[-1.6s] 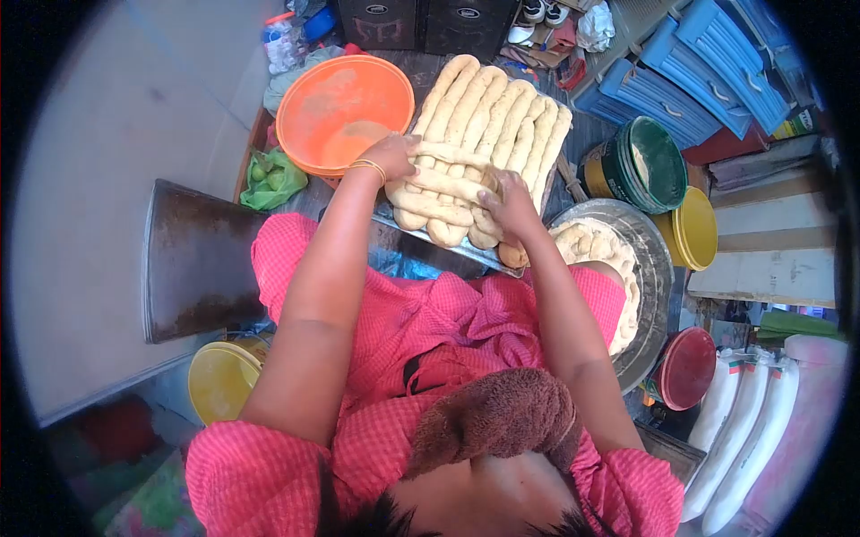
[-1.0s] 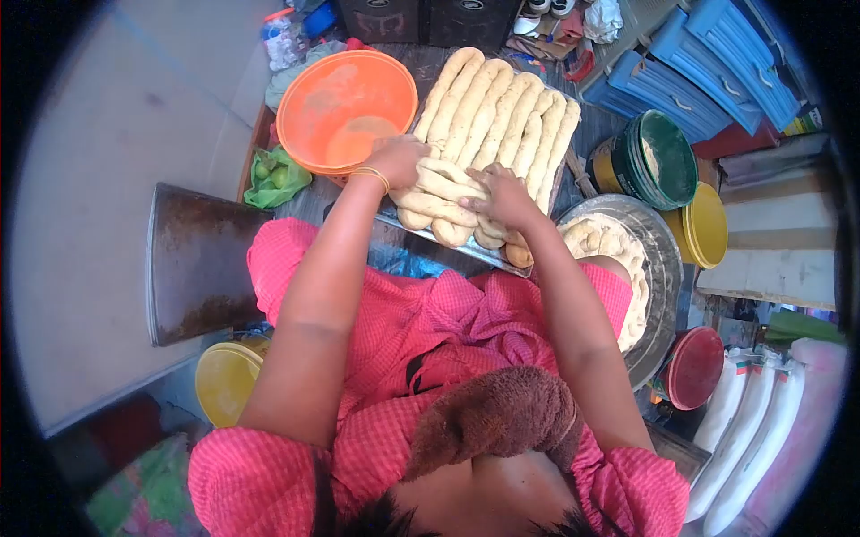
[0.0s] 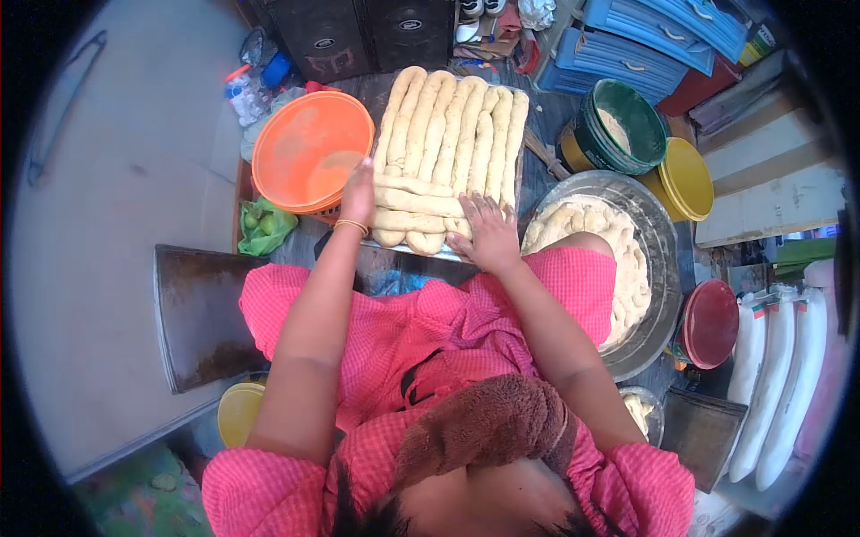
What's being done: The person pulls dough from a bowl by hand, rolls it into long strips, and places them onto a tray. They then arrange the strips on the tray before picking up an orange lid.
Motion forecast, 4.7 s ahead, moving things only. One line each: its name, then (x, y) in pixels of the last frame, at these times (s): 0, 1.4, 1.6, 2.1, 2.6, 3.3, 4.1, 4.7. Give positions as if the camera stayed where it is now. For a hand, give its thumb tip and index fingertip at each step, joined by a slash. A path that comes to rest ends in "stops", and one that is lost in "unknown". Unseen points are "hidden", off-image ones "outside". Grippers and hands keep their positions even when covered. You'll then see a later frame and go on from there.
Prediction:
long dough strip: (418, 205) (447, 209) stops
long dough strip: hidden hidden hidden hidden (623, 297) (616, 276) (603, 233) (660, 244)
left hand: (371, 160)/(368, 163) (531, 152)/(525, 139) (686, 199)/(675, 188) (623, 262)/(614, 247) (624, 270)/(617, 256) (625, 268)/(607, 259) (639, 207)/(640, 207) (656, 225)/(647, 230)
right hand: (452, 237)/(466, 195) (559, 201)/(568, 162) (634, 241)/(640, 223) (579, 330)/(606, 316) (606, 313)/(627, 311) (606, 282)/(617, 278) (585, 271)/(607, 250) (660, 248)/(667, 240)

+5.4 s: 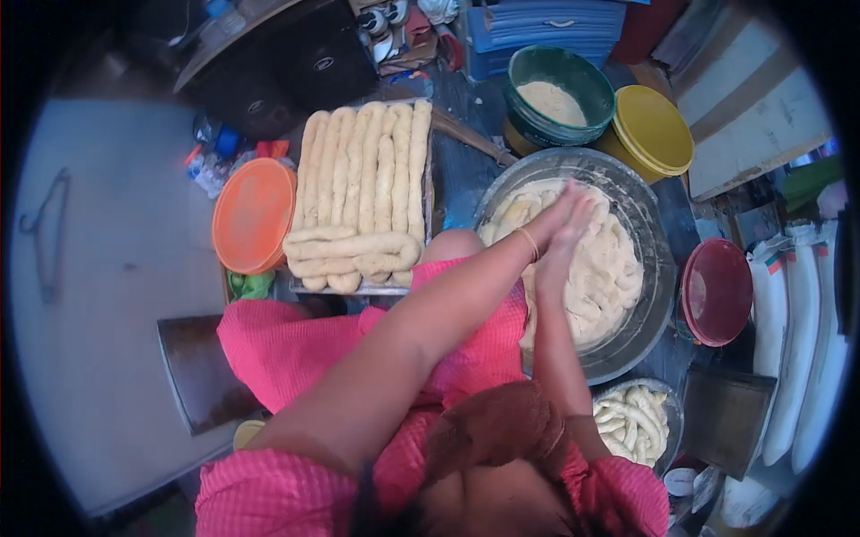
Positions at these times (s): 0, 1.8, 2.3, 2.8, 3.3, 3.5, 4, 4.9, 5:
long dough strip: (559, 226) (528, 180) (700, 194) (743, 205) (571, 59) (497, 29) (506, 34) (352, 198) (351, 202)
left hand: (566, 183)/(593, 197) outside/(643, 21) unknown
right hand: (560, 216)/(586, 196) (600, 275)/(601, 273) (598, 276)/(609, 268) (658, 266)/(706, 227) unknown

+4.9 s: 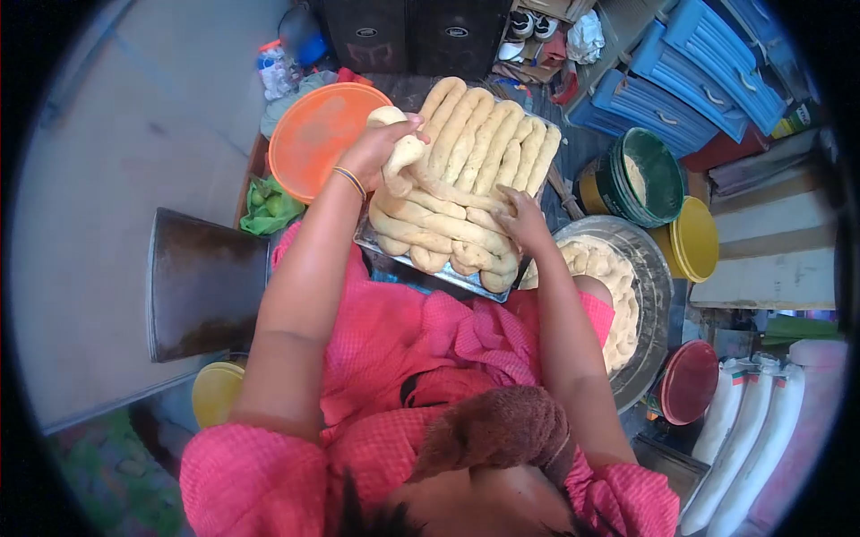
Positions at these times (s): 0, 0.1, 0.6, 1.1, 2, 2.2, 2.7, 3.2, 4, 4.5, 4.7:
long dough strip: (415, 169) (412, 173) (413, 188) (441, 130) (448, 190) (444, 190) (450, 204) (375, 176) stops
left hand: (415, 118)/(423, 122) (409, 121)/(409, 128) (386, 161)/(371, 158) (437, 120)/(437, 82) (383, 167)/(392, 158) (390, 168)/(399, 163) (452, 197)/(452, 169) (542, 190)/(537, 171) (632, 284)/(626, 262) (626, 296)/(619, 276) (628, 302)/(622, 282)
right hand: (498, 216)/(502, 196) (499, 221)/(498, 208) (491, 213)/(482, 200) (403, 129)/(403, 115) (526, 209)/(529, 195) (511, 212)/(514, 198) (486, 210)/(489, 192) (525, 210)/(538, 187) (570, 357)/(578, 349) (553, 331)/(564, 322) (552, 333)/(562, 327)

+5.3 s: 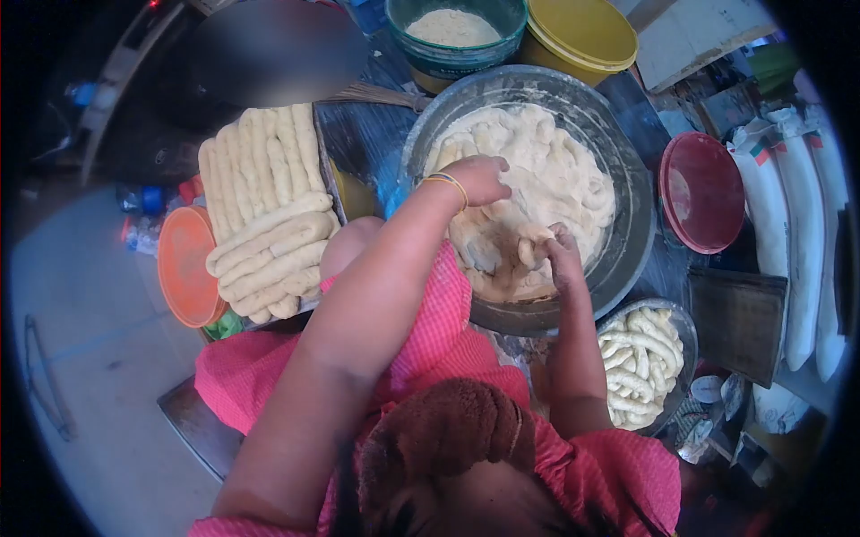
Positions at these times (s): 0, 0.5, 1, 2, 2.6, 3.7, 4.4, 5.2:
long dough strip: (533, 247) (553, 211) (511, 191) (536, 197) (519, 192) (534, 230) (518, 227) (567, 189)
left hand: (513, 196)/(503, 168) (534, 239)/(539, 215) (520, 154)/(518, 166) (494, 139)/(483, 143) (510, 185)/(487, 162) (521, 210)/(509, 188) (514, 213)/(505, 187) (553, 233)/(549, 209)
right hand: (541, 241)/(542, 235) (569, 223)/(574, 205) (501, 237)/(503, 227) (580, 235)/(591, 224) (518, 205)/(544, 185) (535, 269)/(561, 254) (518, 255)/(538, 240) (615, 166)/(596, 146)

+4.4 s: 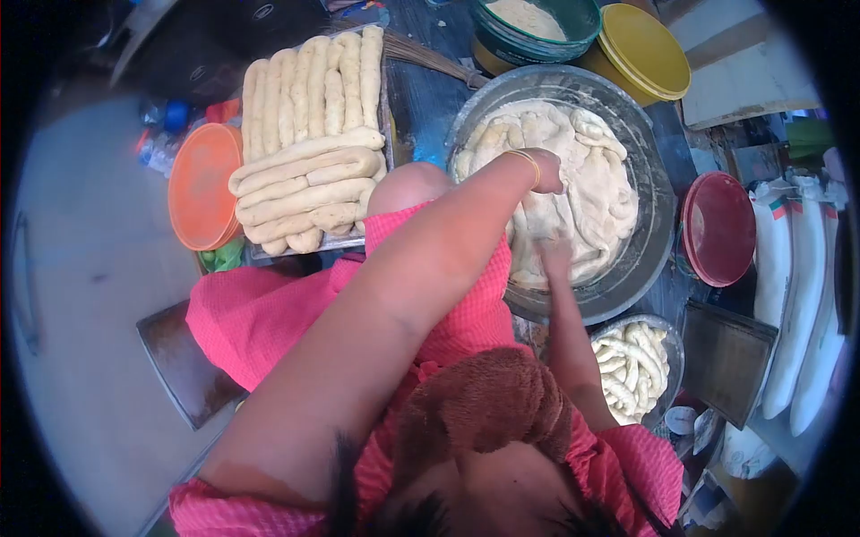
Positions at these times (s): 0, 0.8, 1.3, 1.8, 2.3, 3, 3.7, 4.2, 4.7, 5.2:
long dough strip: (552, 215) (618, 184) (594, 181) (581, 154) (609, 166) hidden (779, 221) (510, 126) (598, 31) (196, 130)
left hand: (561, 196)/(554, 172) (601, 219)/(595, 200) (608, 174)/(612, 174) (585, 106)/(600, 132) (641, 167)/(628, 159) unknown
right hand: (541, 243)/(563, 234) (665, 175)/(651, 154) (624, 188)/(629, 176) (618, 139)/(613, 121) (695, 131)/(697, 114) (622, 113)/(654, 104) (698, 212)/(703, 185) (650, 189)/(644, 177) (601, 171)/(615, 160) (357, 119)/(364, 107)

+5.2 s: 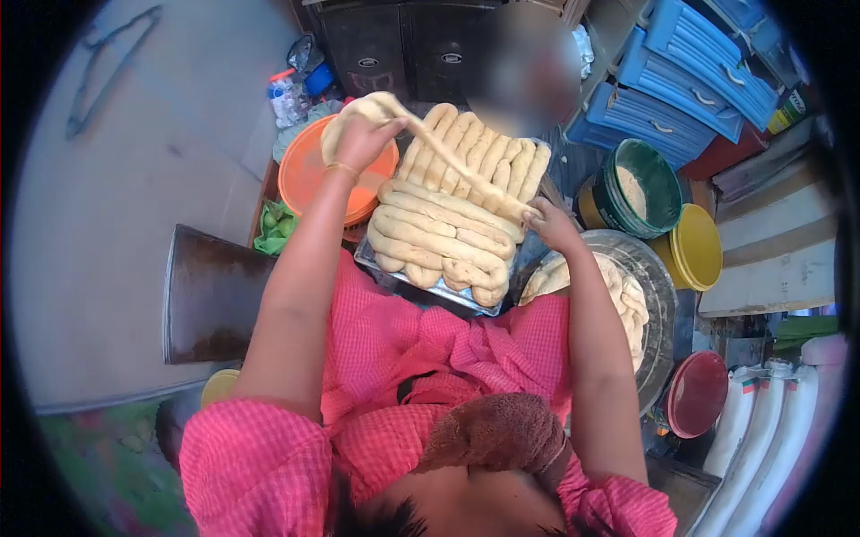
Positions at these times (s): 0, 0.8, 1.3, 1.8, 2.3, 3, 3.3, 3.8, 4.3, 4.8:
long dough strip: (414, 128) (371, 163) (488, 154) (476, 164) (461, 168) (484, 176) (476, 177) (465, 176) (464, 175) (453, 174)
left hand: (409, 124)/(395, 127) (341, 71)/(339, 84) (529, 149)/(524, 147) (429, 148)/(425, 138) (424, 169)/(429, 155) (461, 175)/(465, 155) (449, 169)/(445, 153) (421, 164)/(412, 150) (444, 181)/(443, 155) (557, 191)/(567, 156)
right hand: (524, 216)/(527, 209) (484, 210)/(472, 188) (507, 169)/(508, 155) (530, 201)/(526, 188) (492, 195)/(496, 177) (517, 189)/(522, 188) (511, 199)/(515, 194) (507, 199)/(513, 187) (479, 203)/(493, 172) (565, 177)/(584, 150)

